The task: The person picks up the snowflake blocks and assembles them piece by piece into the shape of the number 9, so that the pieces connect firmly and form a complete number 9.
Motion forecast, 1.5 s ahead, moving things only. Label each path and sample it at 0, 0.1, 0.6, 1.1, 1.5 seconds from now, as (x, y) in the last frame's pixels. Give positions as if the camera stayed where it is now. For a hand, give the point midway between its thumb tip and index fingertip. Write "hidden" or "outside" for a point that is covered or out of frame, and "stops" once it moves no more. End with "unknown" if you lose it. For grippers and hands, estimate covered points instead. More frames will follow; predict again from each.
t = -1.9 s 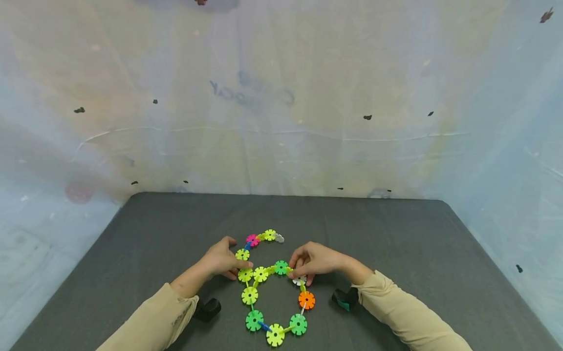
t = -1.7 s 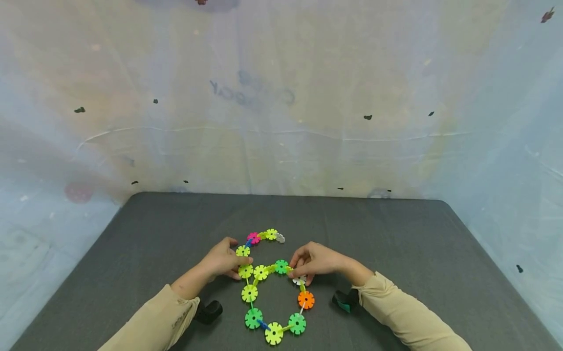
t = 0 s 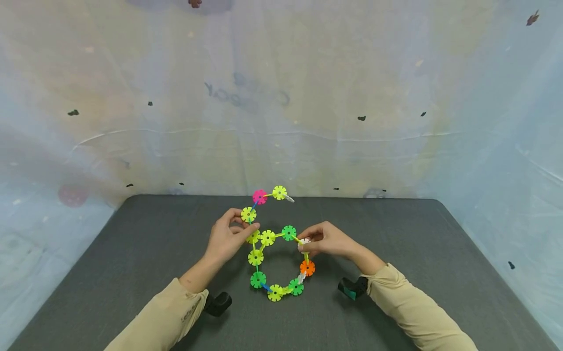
multicolored snowflake block assembly: (278, 247) (278, 246) (278, 236) (279, 232) (282, 229)
pink snowflake block: (259, 197) (259, 195) (259, 188) (262, 184) (269, 182)
yellow-green snowflake block: (269, 194) (269, 193) (270, 186) (273, 181) (280, 180)
yellow-green snowflake block: (279, 192) (280, 190) (279, 184) (284, 179) (292, 180)
white snowflake block: (289, 198) (289, 197) (290, 189) (294, 186) (301, 187)
left hand: (249, 222) (249, 220) (250, 215) (252, 210) (255, 209)

